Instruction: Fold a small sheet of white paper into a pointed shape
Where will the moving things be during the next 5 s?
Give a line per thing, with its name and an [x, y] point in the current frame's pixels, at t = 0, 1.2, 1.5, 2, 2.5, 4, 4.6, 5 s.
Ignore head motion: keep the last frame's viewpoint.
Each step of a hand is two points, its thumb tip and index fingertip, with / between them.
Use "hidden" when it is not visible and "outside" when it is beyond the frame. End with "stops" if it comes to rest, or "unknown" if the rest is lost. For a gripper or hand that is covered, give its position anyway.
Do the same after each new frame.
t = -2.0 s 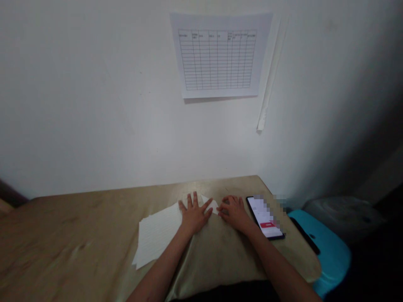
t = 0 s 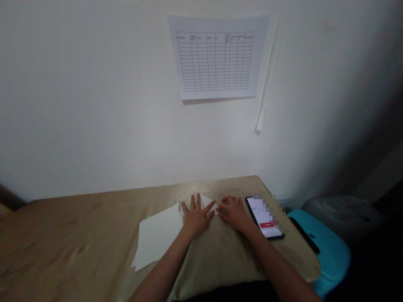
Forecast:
small folded white paper: [208, 204] [209, 205] [209, 205] [211, 208] [212, 203] [214, 209] stops
left hand: [215, 211]/[213, 201] [205, 204]/[203, 195] [205, 204]/[202, 195] [198, 203]/[198, 203] [199, 201]/[198, 201] [210, 212]/[212, 207] stops
right hand: [219, 214]/[218, 210] [220, 214]/[219, 211] [220, 213]/[218, 210] [222, 211]/[221, 209] [225, 206]/[225, 207] [222, 215]/[214, 206] [223, 215]/[216, 207] [222, 213]/[218, 208]

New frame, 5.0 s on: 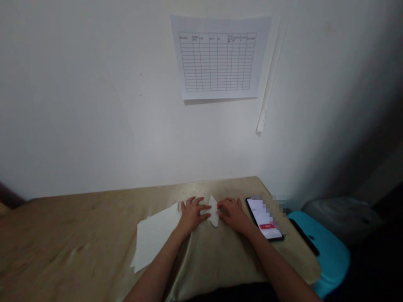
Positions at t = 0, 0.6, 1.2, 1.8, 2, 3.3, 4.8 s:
left hand: [209, 215]/[211, 208] [211, 219]/[213, 213] [214, 228]/[213, 222] [213, 218]/[213, 217] [212, 214]/[213, 212] [210, 210]/[211, 209] [208, 211]/[209, 201]
right hand: [222, 214]/[217, 209] [224, 213]/[218, 214] [222, 217]/[219, 215] [217, 223]/[219, 216] [217, 221]/[218, 214] [220, 207]/[220, 209] [221, 208]/[218, 204]

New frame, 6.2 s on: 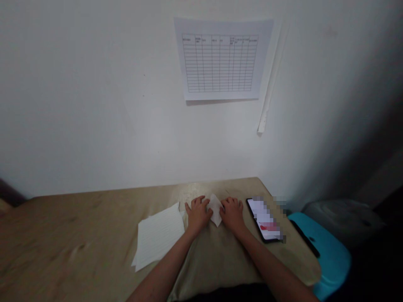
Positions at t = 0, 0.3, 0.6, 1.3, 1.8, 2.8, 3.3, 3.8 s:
left hand: [209, 210]/[210, 201] [209, 210]/[210, 201] [209, 210]/[210, 205] [213, 218]/[211, 206] [215, 219]/[212, 206] [217, 230]/[212, 204] [217, 231]/[212, 205] [215, 213]/[213, 207]

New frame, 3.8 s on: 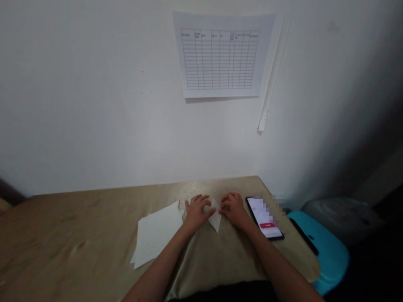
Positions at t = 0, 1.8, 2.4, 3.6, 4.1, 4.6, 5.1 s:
left hand: [214, 211]/[212, 205] [213, 207]/[211, 208] [210, 202]/[210, 202] [212, 204]/[210, 204] [208, 199]/[208, 198] [206, 204]/[209, 203] [209, 212]/[209, 208]

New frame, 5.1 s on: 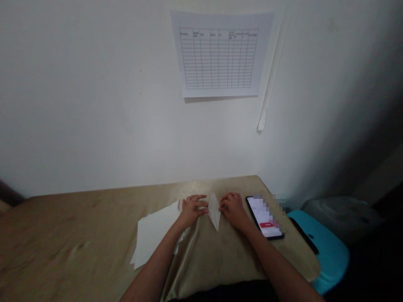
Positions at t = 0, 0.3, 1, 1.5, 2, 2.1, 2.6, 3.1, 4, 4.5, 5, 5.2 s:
left hand: [208, 211]/[209, 208] [208, 212]/[208, 210] [209, 212]/[207, 212] [208, 213]/[207, 207] [209, 212]/[207, 207] [209, 212]/[207, 207] [210, 215]/[208, 207] [210, 214]/[208, 207] [209, 210]/[207, 211] [203, 203]/[207, 204] [206, 205]/[205, 206] [205, 207]/[204, 206]
right hand: [221, 208]/[221, 208] [220, 210]/[220, 209] [220, 210]/[219, 210] [210, 216]/[217, 210] [211, 225]/[217, 209] [212, 228]/[217, 209] [214, 234]/[216, 209] [214, 232]/[216, 208] [218, 214]/[213, 212] [225, 213]/[214, 214] stops

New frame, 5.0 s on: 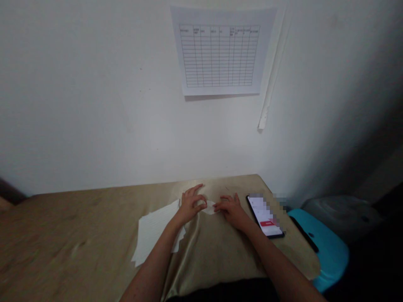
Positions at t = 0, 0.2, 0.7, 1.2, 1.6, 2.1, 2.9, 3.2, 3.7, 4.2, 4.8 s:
small folded white paper: [209, 206] [209, 207] [206, 206] [210, 204] [211, 201] [211, 200] stops
left hand: [206, 204]/[206, 204] [205, 205]/[205, 205] [198, 196]/[198, 198] [208, 206]/[212, 200] [212, 215]/[212, 201] unknown
right hand: [223, 211]/[214, 212] [223, 210]/[214, 211] [222, 211]/[213, 211] [224, 208]/[214, 207] [224, 205]/[218, 206] stops

